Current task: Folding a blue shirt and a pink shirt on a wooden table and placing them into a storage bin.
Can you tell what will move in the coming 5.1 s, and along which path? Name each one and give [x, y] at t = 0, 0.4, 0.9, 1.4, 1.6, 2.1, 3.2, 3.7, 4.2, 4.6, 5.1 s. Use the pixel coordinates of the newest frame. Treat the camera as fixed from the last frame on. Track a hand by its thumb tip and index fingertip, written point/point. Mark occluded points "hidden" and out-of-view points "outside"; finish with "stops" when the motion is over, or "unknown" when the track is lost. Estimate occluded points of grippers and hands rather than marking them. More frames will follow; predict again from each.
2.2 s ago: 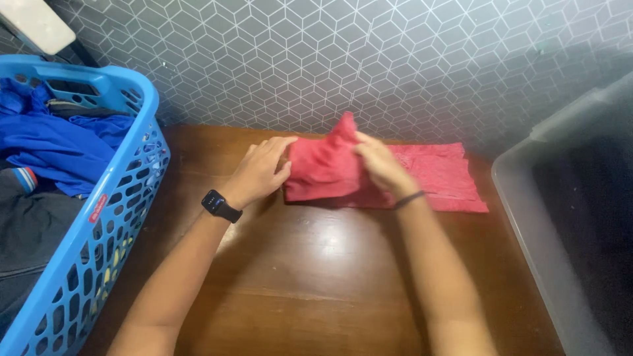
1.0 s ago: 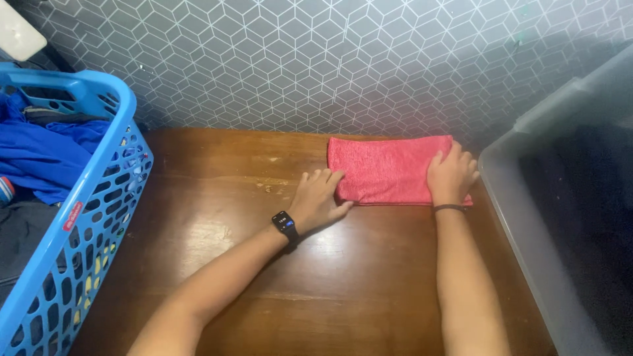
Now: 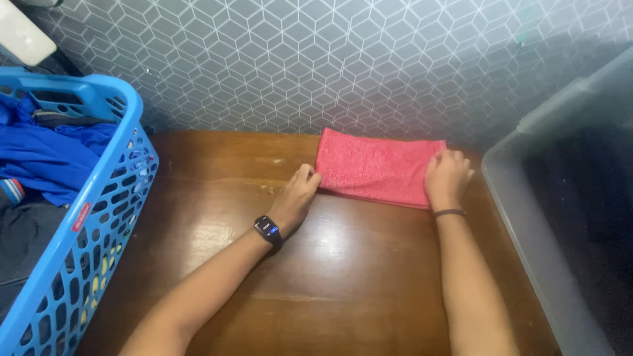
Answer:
pink shirt: [380, 170] [340, 183] [329, 186] [328, 181] [328, 182] [333, 182] [336, 183] [335, 183] stops
left hand: [309, 189]/[316, 182] [272, 214]/[284, 200] [270, 154]/[265, 147] [268, 148]/[260, 149] [269, 146]/[261, 143] [329, 209]/[331, 173] [334, 214]/[333, 167] [332, 215]/[325, 173] [309, 173]/[301, 146] [273, 154]/[254, 145] [268, 147]/[261, 150]
right hand: [431, 160]/[437, 158] [399, 163]/[393, 158] [377, 159]/[377, 155] [380, 160]/[380, 152] [376, 161]/[380, 151] [341, 175]/[346, 153] [361, 157]/[380, 135] [323, 173]/[327, 151] [347, 166]/[363, 145] [347, 166]/[368, 144] [325, 177]/[336, 152]

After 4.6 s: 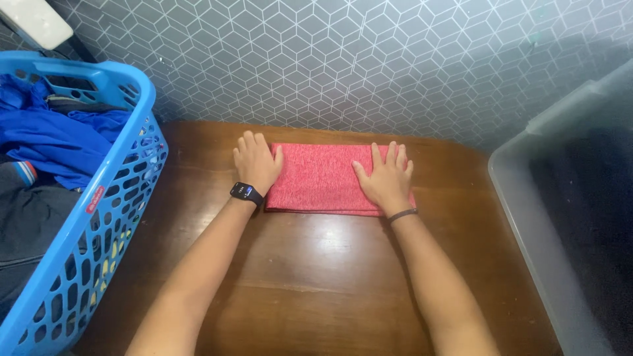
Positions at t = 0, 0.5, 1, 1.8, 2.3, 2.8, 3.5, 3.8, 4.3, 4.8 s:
pink shirt: [338, 179] [339, 178] [337, 175] [342, 175] [343, 177] [341, 176] [336, 177] [336, 179] [321, 176] [313, 177]
left hand: [283, 149]/[263, 139] [277, 142]/[270, 145] [276, 140]/[268, 140] [336, 193]/[337, 161] [336, 203]/[341, 168] [336, 205]/[338, 169] [277, 158]/[266, 165] [281, 162]/[269, 167] [265, 155]/[255, 157] [261, 151]/[245, 160]
right hand: [355, 164]/[377, 143] [334, 173]/[345, 149] [365, 161]/[381, 143] [345, 167]/[354, 146] [353, 166]/[372, 145] [340, 174]/[346, 151] [348, 158]/[351, 147] [384, 137]/[351, 149] [382, 143]/[348, 146] [357, 142]/[335, 151]

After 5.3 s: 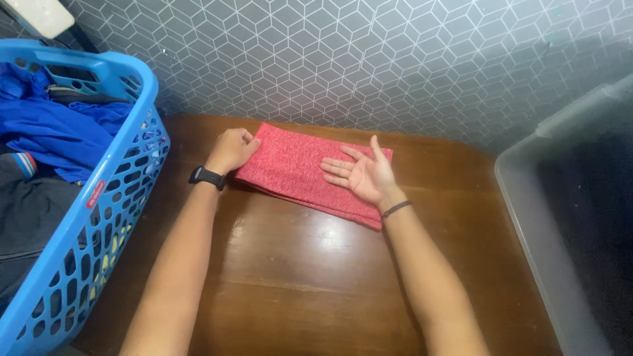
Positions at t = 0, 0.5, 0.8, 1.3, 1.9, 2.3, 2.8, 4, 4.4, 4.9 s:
pink shirt: [315, 173] [325, 173] [356, 184] [358, 177] [356, 178] [357, 179] [356, 178] [350, 187] [347, 200] [345, 211]
left hand: [260, 142]/[250, 145] [298, 119]/[294, 123] [374, 136]/[369, 136] [390, 201]/[387, 165] [386, 220]/[386, 205] [382, 227]/[387, 217] [379, 224]/[381, 216] [333, 156]/[328, 149] [338, 168]/[328, 160] [345, 182]/[334, 173]
right hand: [376, 135]/[340, 146] [378, 136]/[343, 145] [375, 138]/[344, 140] [406, 132]/[374, 140] [392, 149]/[391, 138] [392, 151]/[395, 141] [385, 155]/[394, 143] [350, 159]/[362, 145] [350, 166]/[373, 162] [351, 162]/[366, 169]

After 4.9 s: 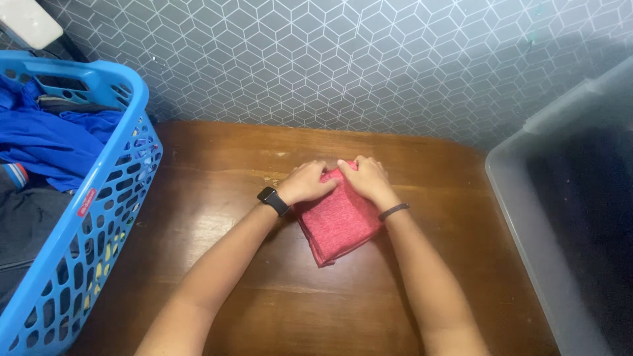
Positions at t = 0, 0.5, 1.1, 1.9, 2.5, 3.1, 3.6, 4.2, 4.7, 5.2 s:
pink shirt: [336, 212] [340, 212] [341, 187] [335, 187] [318, 191] [314, 194] [308, 214] [317, 198] [313, 172] [347, 183]
left hand: [335, 182]/[324, 174] [341, 185]/[328, 181] [279, 152]/[279, 158] [330, 217]/[342, 184] [323, 167]/[324, 158] [327, 194]/[339, 179] [315, 193]/[327, 169] [299, 192]/[297, 175] [287, 166]/[290, 147] [325, 169]/[334, 153]
right hand: [341, 162]/[356, 168] [344, 169]/[340, 174] [362, 152]/[360, 155] [366, 179]/[357, 171] [336, 171]/[332, 163] [338, 163]/[346, 163] [326, 202]/[324, 177] [332, 206]/[326, 183] [354, 169]/[343, 155] [419, 163]/[361, 152]

